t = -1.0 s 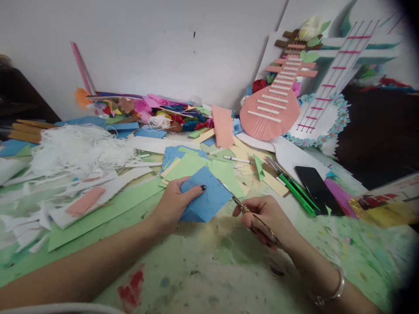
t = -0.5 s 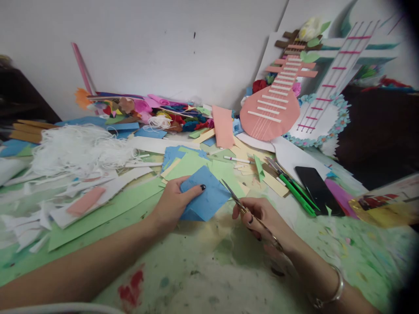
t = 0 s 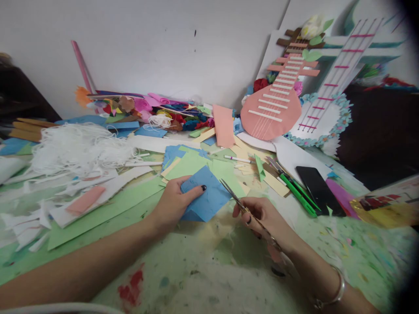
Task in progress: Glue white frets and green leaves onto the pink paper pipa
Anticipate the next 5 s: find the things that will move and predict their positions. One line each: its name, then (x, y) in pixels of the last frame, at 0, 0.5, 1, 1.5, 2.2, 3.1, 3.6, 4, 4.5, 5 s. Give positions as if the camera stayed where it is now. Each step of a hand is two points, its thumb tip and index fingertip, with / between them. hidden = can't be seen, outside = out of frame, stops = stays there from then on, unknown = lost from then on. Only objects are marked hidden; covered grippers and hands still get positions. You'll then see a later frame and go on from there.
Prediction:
folded blue paper: (206, 194) (206, 194) (206, 195) (206, 196) (213, 208) (214, 210) (213, 211) (213, 212) (213, 212) (211, 203)
gold-handled scissors: (252, 217) (252, 218) (252, 218) (252, 220) (252, 229) (253, 227) (253, 229) (252, 229) (252, 230) (274, 192)
left hand: (208, 187)/(206, 186) (207, 186)/(205, 186) (207, 188)/(205, 188) (208, 188)/(205, 189) (214, 197)/(213, 199) (215, 199)/(212, 200) (217, 201)/(215, 202) (217, 202)/(214, 204) (217, 201)/(216, 201) (214, 194)/(214, 194)
right hand: (236, 215)/(234, 220) (235, 218)/(234, 220) (233, 216)/(235, 223) (233, 219)/(236, 223) (226, 221)/(236, 226) (229, 216)/(240, 225) (228, 217)/(236, 227) (227, 217)/(237, 229) (223, 216)/(239, 228) (285, 197)/(279, 191)

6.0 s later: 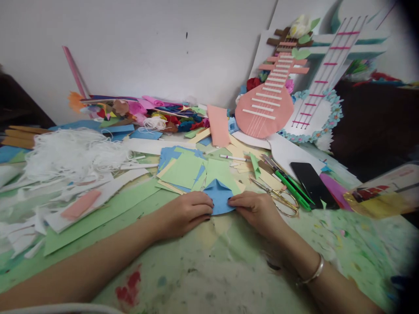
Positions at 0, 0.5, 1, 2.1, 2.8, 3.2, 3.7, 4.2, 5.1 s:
folded blue paper: (219, 198) (218, 206) stops
left hand: (208, 219)/(217, 218) (210, 211)/(213, 217) (211, 209)/(210, 214) (212, 209)/(212, 213) (210, 208)/(210, 211) (210, 207)/(210, 211) (208, 207)/(212, 211) (209, 206)/(212, 209) (221, 312)/(223, 225)
right hand: (237, 205)/(226, 206) (233, 210)/(228, 213) (226, 213)/(223, 210) (226, 212)/(226, 213) (227, 211)/(226, 213) (227, 210)/(226, 213) (226, 211)/(225, 212) (226, 209)/(214, 211) (224, 209)/(214, 212)

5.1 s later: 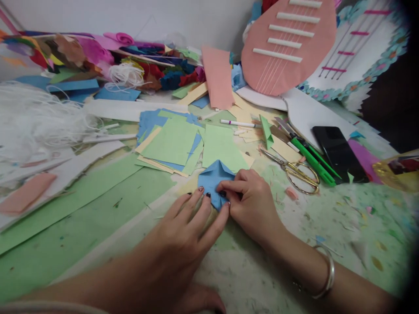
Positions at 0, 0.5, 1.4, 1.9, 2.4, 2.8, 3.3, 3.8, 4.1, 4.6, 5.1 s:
left hand: (225, 313)/(226, 210) (227, 280)/(226, 210) (213, 190)/(208, 194) (210, 190)/(211, 184) (214, 198)/(219, 200) (212, 231)/(221, 206) (218, 242)/(218, 205) (217, 253)/(219, 209) (216, 258)/(217, 213) (219, 259)/(222, 210) (223, 270)/(228, 206)
right hand: (227, 189)/(214, 193) (237, 191)/(236, 194) (234, 190)/(234, 194) stops

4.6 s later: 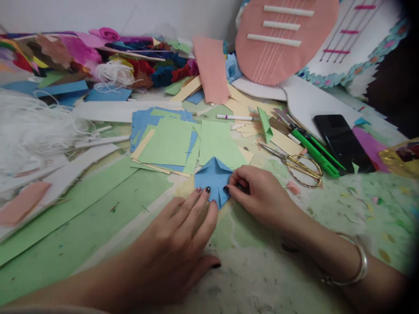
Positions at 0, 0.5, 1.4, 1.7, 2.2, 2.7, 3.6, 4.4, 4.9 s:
folded blue paper: (215, 181) (213, 181) (214, 180) (214, 180) (213, 180) (214, 180) (214, 181) (214, 181) (214, 198)
left hand: (219, 260)/(220, 209) (223, 270)/(226, 205) (222, 267)/(225, 206) (224, 265)/(224, 206) (223, 266)/(223, 206) (222, 266)/(224, 206) (227, 269)/(224, 206) (226, 279)/(226, 210) (221, 265)/(226, 212)
right hand: (231, 186)/(233, 192) (231, 186)/(232, 191) (232, 188)/(232, 191) (232, 188)/(232, 192) (233, 188)/(233, 191) (231, 188)/(232, 191) (231, 187)/(236, 185) (234, 188)/(240, 183) (244, 171)/(240, 162)

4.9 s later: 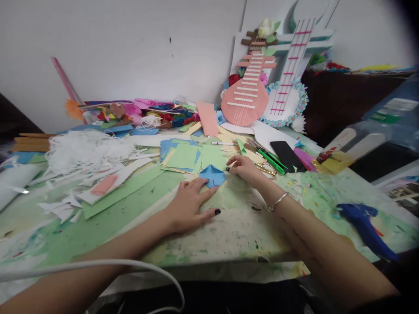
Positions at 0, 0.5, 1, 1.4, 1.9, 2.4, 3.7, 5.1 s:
folded blue paper: (212, 176) (212, 178) (211, 179) (212, 180) (251, 154) (243, 157) (225, 179) (213, 185)
left hand: (217, 210)/(219, 186) (206, 185)/(211, 174) (197, 172)/(203, 168) (190, 167)/(199, 161) (240, 219)/(248, 186) (151, 198)/(145, 182) (207, 183)/(218, 178) (209, 172)/(203, 181)
right hand: (229, 170)/(227, 166) (216, 180)/(212, 175) (224, 169)/(222, 166) (215, 182)/(216, 170) (246, 151)/(247, 151) (241, 152)/(243, 152) (221, 166)/(221, 164) (220, 171)/(221, 178)

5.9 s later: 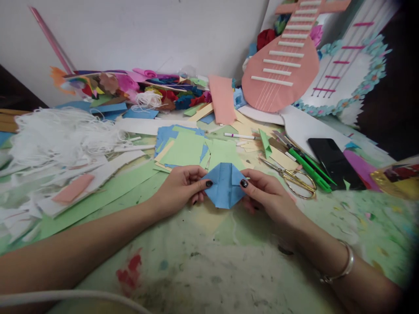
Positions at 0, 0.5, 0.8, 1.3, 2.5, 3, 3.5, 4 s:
folded blue paper: (224, 185) (225, 178) (227, 177) (218, 172) (217, 183) stops
left hand: (215, 182)/(211, 186) (215, 186)/(212, 166) (217, 188)/(211, 175) (215, 184)/(206, 178) (206, 200)/(212, 202) (210, 190)/(212, 196) (207, 199)/(215, 196) (216, 211)/(228, 193)
right hand: (239, 183)/(235, 187) (236, 183)/(241, 168) (228, 196)/(234, 170) (238, 189)/(237, 173) (234, 190)/(226, 195) (234, 190)/(229, 193) (231, 194)/(225, 184) (233, 195)/(227, 192)

